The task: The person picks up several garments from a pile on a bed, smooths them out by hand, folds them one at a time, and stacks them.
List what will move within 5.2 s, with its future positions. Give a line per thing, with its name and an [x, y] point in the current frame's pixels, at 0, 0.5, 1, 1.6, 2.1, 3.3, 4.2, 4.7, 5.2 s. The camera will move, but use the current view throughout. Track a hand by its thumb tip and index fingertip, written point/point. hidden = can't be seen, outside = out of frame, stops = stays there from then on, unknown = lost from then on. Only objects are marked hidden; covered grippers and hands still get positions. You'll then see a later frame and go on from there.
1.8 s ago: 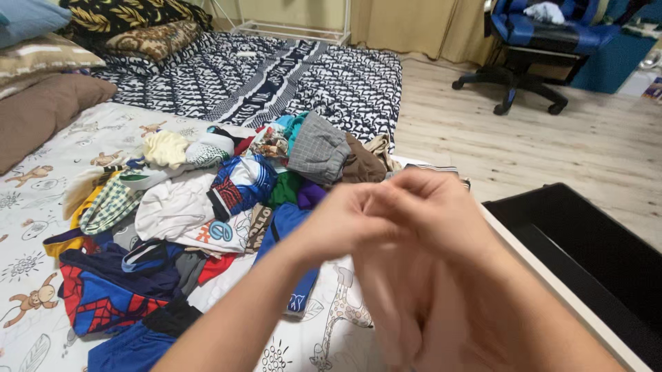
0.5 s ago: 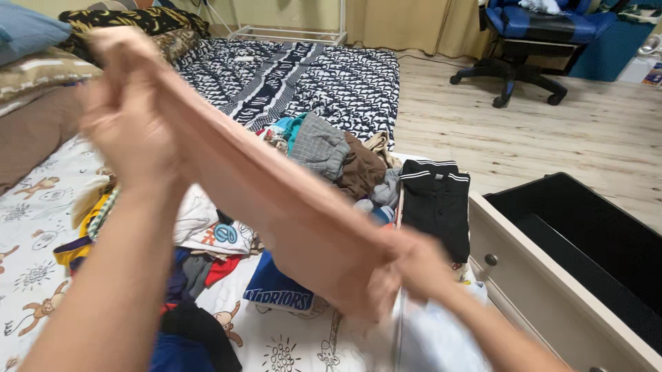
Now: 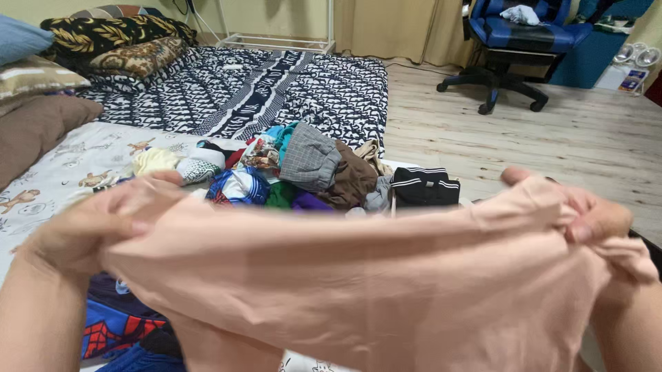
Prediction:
peach basketball-print T-shirt: [367, 284] [306, 287] [314, 289] [315, 263] [324, 317] [319, 325] [324, 320] [328, 328] [326, 327]
left hand: [146, 226]/[184, 179] [228, 314]/[232, 278] [194, 344]/[208, 333] [205, 253]/[202, 248] [198, 337]/[205, 323] [374, 331]/[366, 333] [374, 350]/[376, 346] [298, 273]/[304, 266] [246, 265]/[252, 253]
right hand: [523, 236]/[479, 204] [404, 300]/[390, 293] outside/[402, 371] [406, 283]/[409, 268] outside/[429, 344] [404, 315]/[411, 329] [422, 316]/[417, 328] [402, 280]/[404, 277] [382, 246]/[381, 237]

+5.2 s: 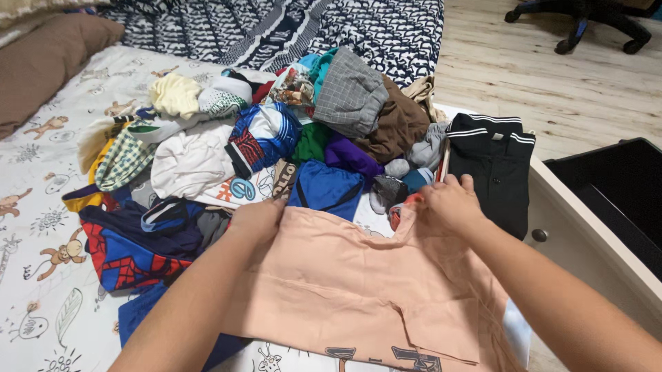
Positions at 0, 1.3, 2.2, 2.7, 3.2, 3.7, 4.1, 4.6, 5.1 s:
peach basketball-print T-shirt: [357, 289] [353, 318] [355, 320] [350, 318] [344, 321] [338, 320] [323, 291] [405, 294] [406, 317]
left hand: [274, 217]/[280, 204] [223, 286]/[231, 263] [234, 272]/[220, 271] [224, 308]/[231, 267] [215, 317]/[229, 288] [210, 317]/[224, 262] [197, 277]/[219, 214] [413, 313]/[396, 231] [385, 354]/[378, 284]
right hand: [427, 209]/[428, 198] [451, 370]/[444, 369] [431, 335]/[437, 330] [385, 306]/[395, 297] [348, 321]/[367, 281] [340, 348]/[347, 303] [334, 344]/[351, 296] [405, 292]/[399, 285] [456, 330]/[446, 318]

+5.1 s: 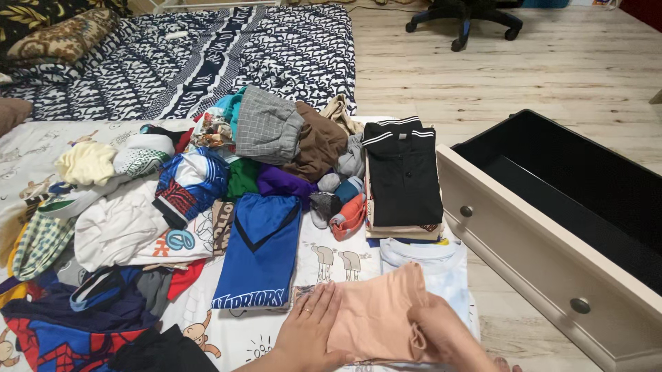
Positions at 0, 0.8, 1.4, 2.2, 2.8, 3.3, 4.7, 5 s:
peach basketball-print T-shirt: [367, 315] [358, 320] [354, 321] [364, 322] [357, 320] [354, 321] [388, 302] [375, 303]
left hand: [352, 356]/[333, 291] outside/[360, 330] outside/[349, 347] [341, 347]/[361, 308] [321, 299]/[329, 287] [302, 292]/[301, 273] [338, 355]/[322, 337] [334, 365]/[326, 357]
right hand: [411, 313]/[402, 305] [398, 286]/[389, 273] [406, 315]/[403, 277] [406, 294]/[418, 296] [408, 297]/[422, 300] [408, 296]/[424, 289] [463, 293]/[460, 304] [418, 287]/[441, 297]

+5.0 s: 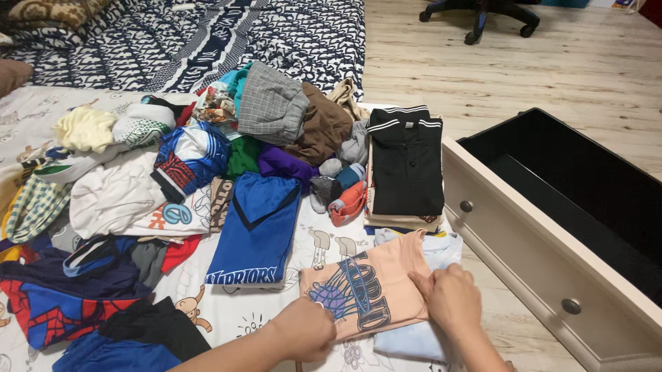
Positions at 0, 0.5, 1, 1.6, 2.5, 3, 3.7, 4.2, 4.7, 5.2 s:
peach basketball-print T-shirt: [367, 289] [368, 292] [395, 226] [412, 158] [412, 165] stops
plain white tank top: [112, 196] [112, 196] [112, 196] [112, 196] [112, 196] [112, 196] [112, 196] [112, 196] [112, 196] [236, 155]
left hand: [322, 348]/[315, 340] [356, 289]/[341, 256] [380, 223]/[393, 214] [402, 152]/[381, 149] [418, 193]/[406, 153] [432, 209]/[442, 187] [362, 220]/[366, 212] [215, 218]/[222, 223] [143, 214]/[115, 220] [206, 175]/[202, 160]
right hand: [411, 278]/[433, 290] [405, 280]/[425, 280] [489, 175]/[418, 182] [435, 129]/[424, 138] [440, 117]/[457, 102] [392, 134]/[398, 112] [403, 180]/[412, 153] [399, 229]/[400, 216] [417, 238]/[416, 229] [396, 243]/[395, 236]

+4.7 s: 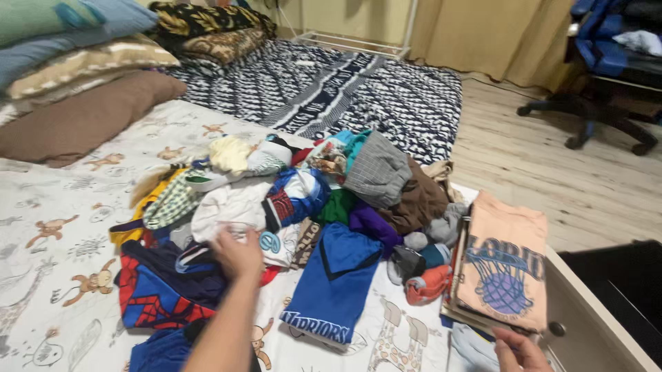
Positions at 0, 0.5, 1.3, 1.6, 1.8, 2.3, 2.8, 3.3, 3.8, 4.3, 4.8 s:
plain white tank top: [228, 210] [350, 206] [444, 345] [437, 347] [429, 358] outside [396, 359] [441, 363] [439, 272] [432, 253] [441, 267]
left hand: [251, 230]/[229, 228] [337, 223]/[334, 208] [399, 280]/[424, 302] [423, 308]/[441, 308] [400, 282]/[407, 291] [455, 352]/[452, 347] outside [423, 332]/[424, 316] [324, 216]/[326, 211] [318, 179]/[317, 168] [328, 179]/[349, 173]
right hand: [499, 340]/[499, 329] [475, 337]/[473, 329] [514, 355]/[524, 348] outside/[446, 349] [480, 360]/[474, 348] [512, 323]/[503, 295] outside [513, 346]/[522, 352] [622, 239]/[575, 222] [590, 257]/[548, 234] [609, 266]/[602, 269]

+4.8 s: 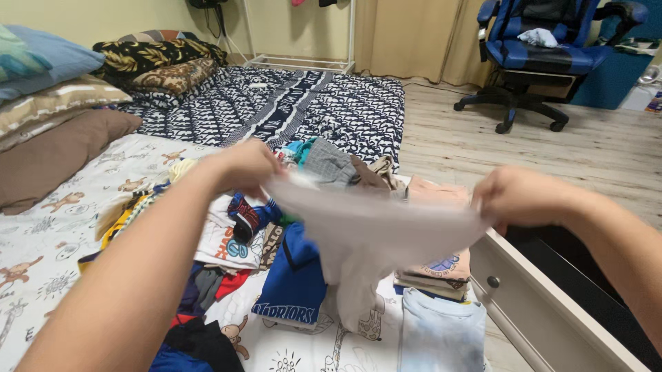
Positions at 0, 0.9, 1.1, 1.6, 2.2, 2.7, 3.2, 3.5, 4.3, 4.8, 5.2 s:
plain white tank top: [367, 238] [371, 220] [363, 229] [431, 178] [327, 305] [326, 290] [322, 242] [288, 243] [316, 238] [337, 234] [337, 222]
left hand: [265, 179]/[284, 173] [240, 135]/[253, 139] [259, 120]/[270, 127] [328, 136]/[328, 121] [241, 255]/[233, 241] [247, 349]/[254, 335] [217, 190]/[216, 192] [215, 106]/[220, 117] [255, 120]/[258, 130] [205, 132]/[226, 142] [240, 118]/[252, 130]
right hand: [486, 214]/[484, 218] [506, 160]/[508, 171] [503, 163]/[514, 168] [589, 129]/[589, 121] outside [394, 339]/[385, 313] [414, 251]/[406, 244] [394, 263]/[410, 234] [435, 239]/[413, 235] [446, 237]/[439, 196] [447, 206]/[438, 205]

